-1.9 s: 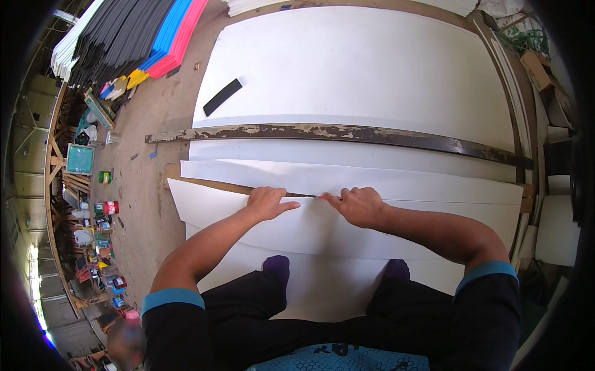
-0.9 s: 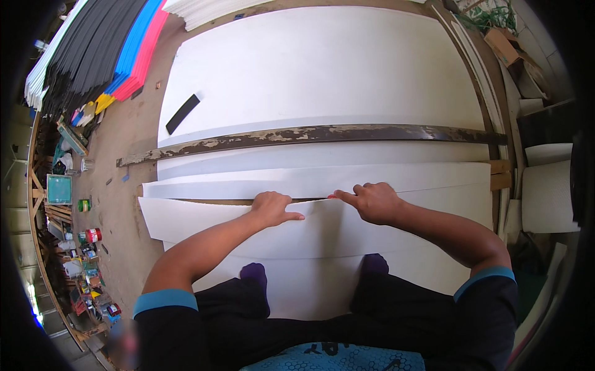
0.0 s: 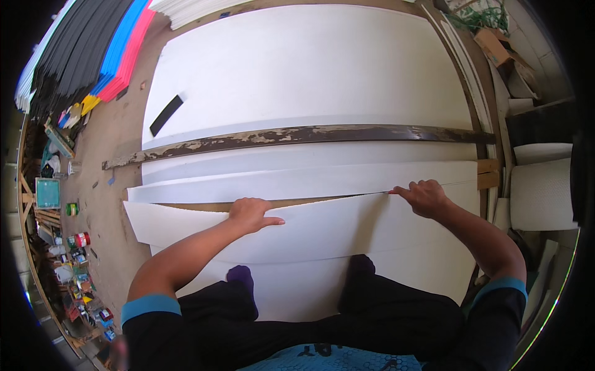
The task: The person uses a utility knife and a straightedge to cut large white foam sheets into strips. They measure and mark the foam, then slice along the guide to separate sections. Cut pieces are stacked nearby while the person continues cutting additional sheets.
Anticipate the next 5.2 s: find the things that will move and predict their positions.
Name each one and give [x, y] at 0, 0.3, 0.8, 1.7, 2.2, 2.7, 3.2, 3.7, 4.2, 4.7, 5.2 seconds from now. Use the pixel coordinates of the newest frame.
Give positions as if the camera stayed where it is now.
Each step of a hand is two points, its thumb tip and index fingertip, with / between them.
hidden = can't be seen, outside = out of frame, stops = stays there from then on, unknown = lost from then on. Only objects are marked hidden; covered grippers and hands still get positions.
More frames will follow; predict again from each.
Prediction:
red utility knife: [392, 192] [407, 192] [417, 197] [465, 181] [444, 193] [450, 190] [471, 183] [468, 181] [467, 181] [492, 183] [383, 191]
narrow white foam strip: [314, 182] [314, 182] [314, 182] [314, 182] [314, 182] [314, 182] [314, 182] [314, 182] [314, 182] [378, 160] [349, 160]
wide white foam strip: [311, 232] [326, 227] [353, 228] [358, 224] [370, 229] [373, 229] [374, 224] [425, 215] stops
left hand: [283, 224]/[261, 216] [317, 220]/[298, 204] [381, 213]/[364, 205] [366, 211]/[346, 201] [404, 214]/[391, 201] [404, 215]/[392, 202] [403, 212]/[392, 198] [414, 206]/[400, 191] [413, 206]/[400, 190] [410, 204]/[398, 191] [332, 178]/[324, 151]
right hand: [411, 197]/[397, 190] [424, 196]/[416, 191] [434, 202]/[428, 197] [477, 188]/[473, 185] [458, 198]/[452, 193] [462, 194]/[455, 192] [485, 187]/[480, 183] [480, 187]/[474, 184] [478, 184]/[474, 184] [493, 186]/[493, 184] [397, 195]/[394, 187]

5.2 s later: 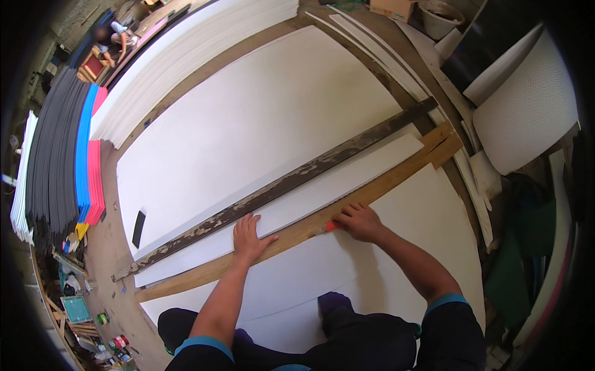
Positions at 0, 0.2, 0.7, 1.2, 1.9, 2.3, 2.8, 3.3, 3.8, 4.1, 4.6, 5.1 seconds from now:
red utility knife: [328, 227] [307, 235] [283, 213] [287, 210] stops
narrow white foam strip: [286, 212] [276, 216] [262, 198] [324, 182] [509, 115] [496, 128] [467, 116] [456, 115] [465, 113] [455, 99] [450, 85] [439, 88]
left hand: [278, 236]/[260, 216] [271, 238]/[254, 215] [255, 224]/[240, 192] [306, 210]/[305, 157] [399, 38]/[437, 26] [411, 167]/[411, 136] [398, 202]/[398, 175] [397, 204]/[396, 179] [397, 205]/[398, 181] [396, 203]/[397, 180] stops
right hand: [344, 224]/[338, 219] [320, 232]/[315, 227] [297, 220]/[290, 210] [347, 202]/[335, 167] [501, 186]/[524, 162] [478, 170]/[494, 156] [460, 153]/[470, 140] [452, 138]/[452, 128] [464, 173]/[471, 156] [452, 141]/[454, 127] [456, 140]/[457, 126] [441, 119]/[443, 112]

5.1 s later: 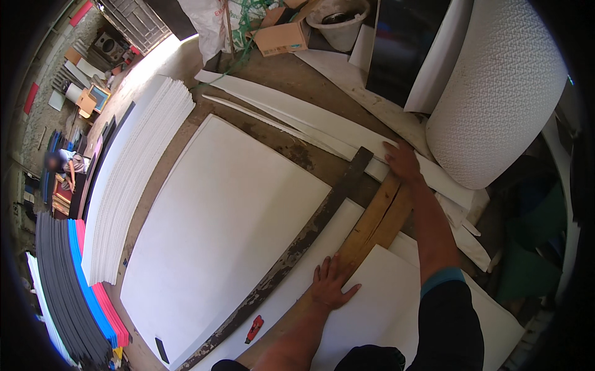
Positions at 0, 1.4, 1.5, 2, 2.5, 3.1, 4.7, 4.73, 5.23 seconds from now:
narrow white foam strip: [364, 137] [301, 114] stops
wide white foam strip: [367, 311] [367, 311] [367, 311] outside [251, 353] [239, 361] outside outside hidden
left hand: [358, 284]/[352, 264] [307, 343]/[296, 326] [288, 358]/[277, 342] outside/[244, 370] [254, 370]/[231, 353] outside/[232, 367] outside unknown
right hand: [388, 156]/[388, 143] [312, 304]/[304, 289] [302, 321]/[291, 309] [283, 354]/[280, 343] [279, 341]/[259, 328] [281, 345]/[264, 342] outside outside unknown

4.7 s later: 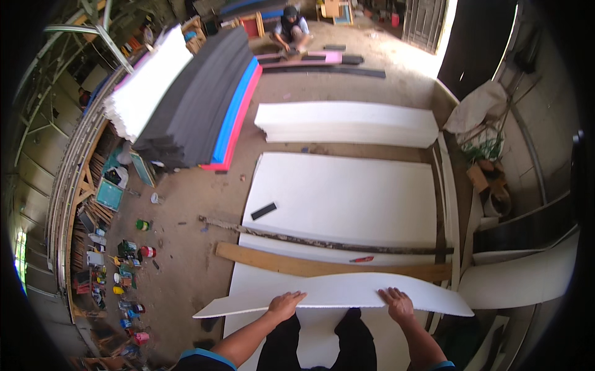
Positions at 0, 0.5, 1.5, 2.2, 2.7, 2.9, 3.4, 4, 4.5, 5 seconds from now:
wide white foam strip: [342, 290] [347, 299] [351, 213] [363, 120] [347, 92] [338, 92] [340, 117] [338, 115] [338, 111] [324, 108]
left hand: [293, 303]/[306, 293] [290, 312]/[309, 300] [291, 230]/[310, 222] [304, 139]/[321, 134] [298, 118]/[310, 113] [300, 114]/[311, 108] [308, 141]/[316, 130] [312, 143]/[317, 128] [314, 141]/[317, 126] [339, 137]/[330, 139]
right hand: [391, 300]/[381, 291] [411, 308]/[398, 297] [413, 219]/[401, 209] [410, 133]/[396, 130] [394, 101]/[381, 98] [388, 106]/[376, 102] [379, 137]/[372, 131] [380, 143]/[371, 129] [380, 142]/[371, 128] [367, 135]/[366, 130]

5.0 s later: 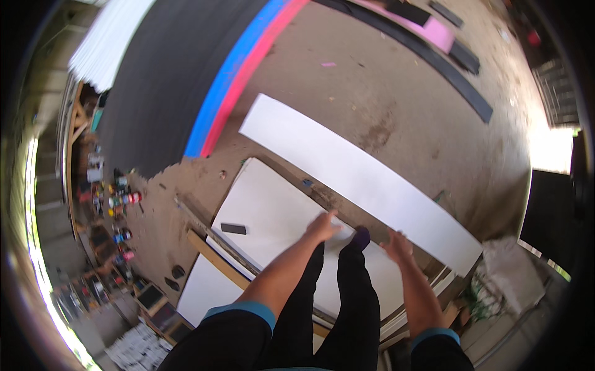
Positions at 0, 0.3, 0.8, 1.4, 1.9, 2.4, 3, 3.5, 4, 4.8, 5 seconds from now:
left hand: [342, 229]/[335, 212] [312, 287]/[305, 277] [272, 342]/[266, 330] [244, 364]/[248, 358] [212, 354]/[217, 350] [189, 352]/[194, 349] [167, 339]/[171, 337] [158, 336]/[163, 334] [161, 342]/[166, 340] [150, 329]/[154, 327] [148, 326]/[152, 324]
right hand: [380, 245]/[390, 227] [349, 277]/[348, 257] [275, 311]/[266, 296] [219, 356]/[214, 350] [203, 345]/[202, 341] [181, 347]/[181, 345] [159, 339]/[160, 338] [151, 333]/[153, 332] [149, 333]/[152, 333] [154, 331]/[159, 333] [154, 329]/[159, 329]

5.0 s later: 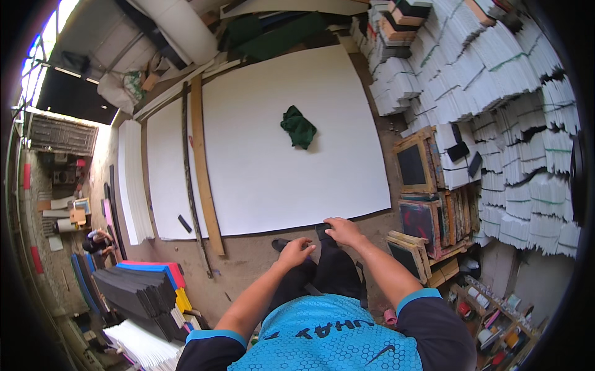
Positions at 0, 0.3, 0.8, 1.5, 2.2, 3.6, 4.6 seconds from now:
left hand: [315, 246]/[310, 241] [310, 254]/[305, 249] [311, 251]/[306, 246] [319, 258]/[316, 250] [347, 255]/[342, 250] [370, 205]/[364, 205] [390, 195]/[385, 193]
right hand: [327, 231]/[326, 220] [322, 233]/[320, 223] [316, 237]/[313, 227] [330, 247]/[331, 235] [344, 239]/[342, 229] [365, 202]/[359, 195] [396, 181]/[407, 172]

